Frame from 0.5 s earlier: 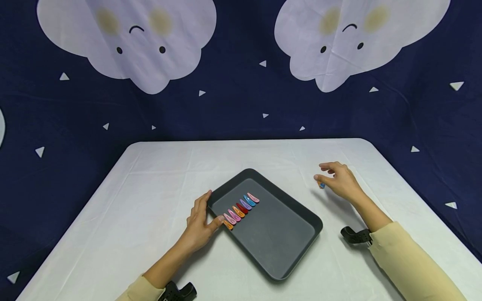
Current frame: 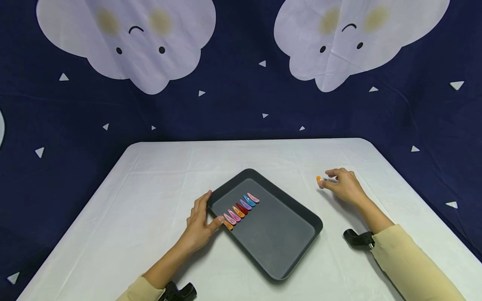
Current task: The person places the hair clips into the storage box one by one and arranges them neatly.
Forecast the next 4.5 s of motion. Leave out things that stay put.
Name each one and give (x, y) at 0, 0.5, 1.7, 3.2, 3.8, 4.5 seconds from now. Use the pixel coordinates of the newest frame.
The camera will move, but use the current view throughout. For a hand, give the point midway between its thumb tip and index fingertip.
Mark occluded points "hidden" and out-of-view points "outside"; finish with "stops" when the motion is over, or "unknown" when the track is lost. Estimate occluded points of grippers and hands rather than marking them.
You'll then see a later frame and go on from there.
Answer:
blue hair clip: (325, 181) (324, 181) (325, 181) (314, 170) (300, 165) (276, 169)
right hand: (325, 179) (326, 182) (325, 183) (315, 171) (300, 166) (276, 170)

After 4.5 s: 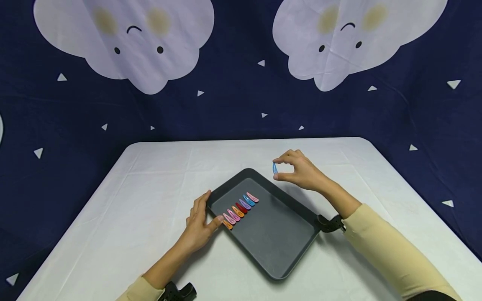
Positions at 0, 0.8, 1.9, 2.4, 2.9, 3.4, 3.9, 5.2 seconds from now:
blue hair clip: (275, 169) (264, 180) (256, 189) (257, 192) stops
right hand: (275, 170) (263, 181) (255, 189) (255, 193) (255, 195) (254, 196) (255, 196) (267, 175)

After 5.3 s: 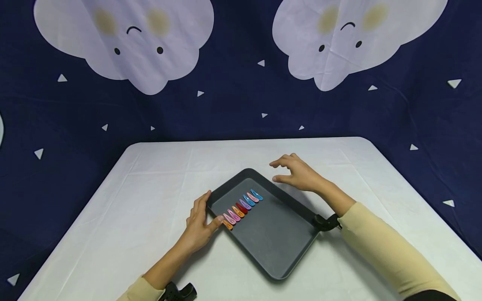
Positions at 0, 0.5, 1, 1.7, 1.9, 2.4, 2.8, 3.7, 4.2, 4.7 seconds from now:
right hand: (273, 173) (293, 169) (306, 177) (315, 187) (317, 187) (321, 182) (319, 178) (319, 180) (320, 179) (315, 174)

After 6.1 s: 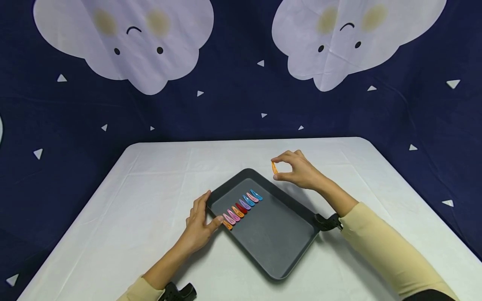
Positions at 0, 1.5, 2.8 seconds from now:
orange hair clip: (274, 168) (262, 190) hidden
right hand: (274, 170) (261, 190) unknown

